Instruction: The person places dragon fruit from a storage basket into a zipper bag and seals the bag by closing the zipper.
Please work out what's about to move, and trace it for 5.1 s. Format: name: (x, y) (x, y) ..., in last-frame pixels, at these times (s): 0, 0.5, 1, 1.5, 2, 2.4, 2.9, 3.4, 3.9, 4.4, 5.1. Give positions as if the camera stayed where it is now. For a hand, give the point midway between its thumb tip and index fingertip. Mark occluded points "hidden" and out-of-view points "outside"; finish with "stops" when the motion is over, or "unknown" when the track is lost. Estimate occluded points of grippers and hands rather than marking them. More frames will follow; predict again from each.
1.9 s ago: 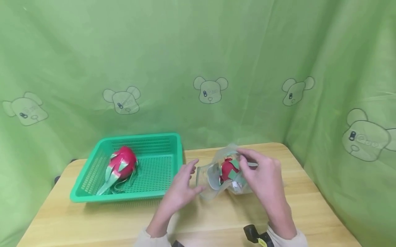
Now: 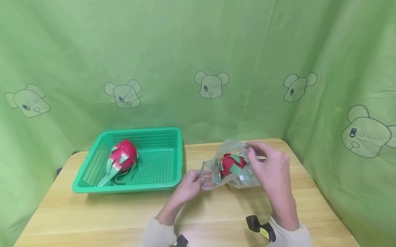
clear plastic zipper bag: (231, 167) (231, 165) (231, 163) (234, 161) (234, 160) (235, 157) (236, 153) (237, 149) (237, 152) (238, 155) (235, 157)
red dragon fruit: (234, 165) (233, 166) (231, 165) (231, 163) (230, 163) (230, 166) (229, 168) (227, 169) (228, 172) (227, 175) (225, 173)
left hand: (218, 176) (215, 172) (214, 166) (217, 164) (216, 158) (217, 147) (215, 128) (215, 118) (216, 126) (221, 127) (210, 131)
right hand: (258, 146) (258, 144) (261, 143) (264, 136) (267, 131) (273, 125) (283, 118) (286, 113) (279, 119) (271, 121) (283, 116)

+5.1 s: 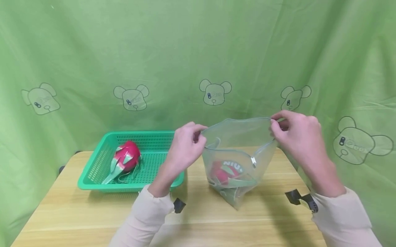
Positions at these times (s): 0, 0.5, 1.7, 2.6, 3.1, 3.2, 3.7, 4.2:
left hand: (214, 133) (223, 131) (217, 136) (202, 130) (185, 132) (183, 133) (173, 134) (165, 135)

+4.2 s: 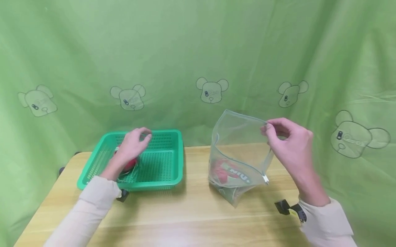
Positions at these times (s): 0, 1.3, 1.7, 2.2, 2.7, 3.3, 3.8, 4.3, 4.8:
left hand: (162, 134) (149, 141) (147, 144) (144, 147) (144, 147) (143, 148) (141, 152) stops

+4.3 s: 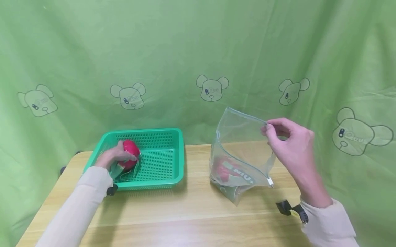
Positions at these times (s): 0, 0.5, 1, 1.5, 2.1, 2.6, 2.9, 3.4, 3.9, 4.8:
red dragon fruit with long green leaves: (127, 156) (127, 156) (127, 152) (128, 146) (129, 139) (129, 137) (127, 136) (123, 134) (120, 135) (126, 137)
left hand: (141, 152) (139, 150) (140, 146) (142, 140) (140, 133) (138, 131) (134, 132) (128, 132) (122, 132) (132, 135)

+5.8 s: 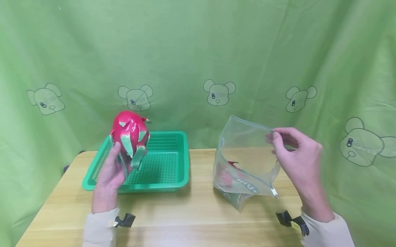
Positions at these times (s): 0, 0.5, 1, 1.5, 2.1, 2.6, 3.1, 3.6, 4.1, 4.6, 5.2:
clear plastic zipper bag: (245, 163) (245, 162) (243, 163) (241, 162) (238, 163) stops
red dragon fruit with long green leaves: (129, 134) (131, 134) (129, 132) (135, 134) (135, 133) (141, 134) (143, 134) (151, 134) (156, 134) (164, 130) (173, 130)
left hand: (135, 134) (135, 134) (132, 132) (137, 134) (139, 134) (143, 137) (144, 140) (148, 140) (154, 138) (162, 135) (172, 134)
right hand: (281, 133) (279, 134) (279, 133) (274, 134) (272, 133) (270, 133) stops

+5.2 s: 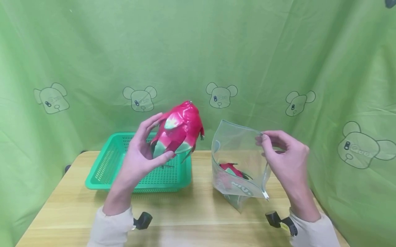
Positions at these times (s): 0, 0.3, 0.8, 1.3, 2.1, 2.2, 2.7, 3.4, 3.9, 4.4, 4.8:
clear plastic zipper bag: (240, 165) (240, 165) (240, 167) (242, 169) (242, 173) stops
red dragon fruit with long green leaves: (179, 130) (188, 131) (202, 135) (215, 138) (229, 136) (230, 137) (229, 149) (229, 152) stops
left hand: (178, 134) (185, 135) (200, 137) (216, 138) (230, 134) (231, 135) (232, 148) (234, 150) (235, 142) stops

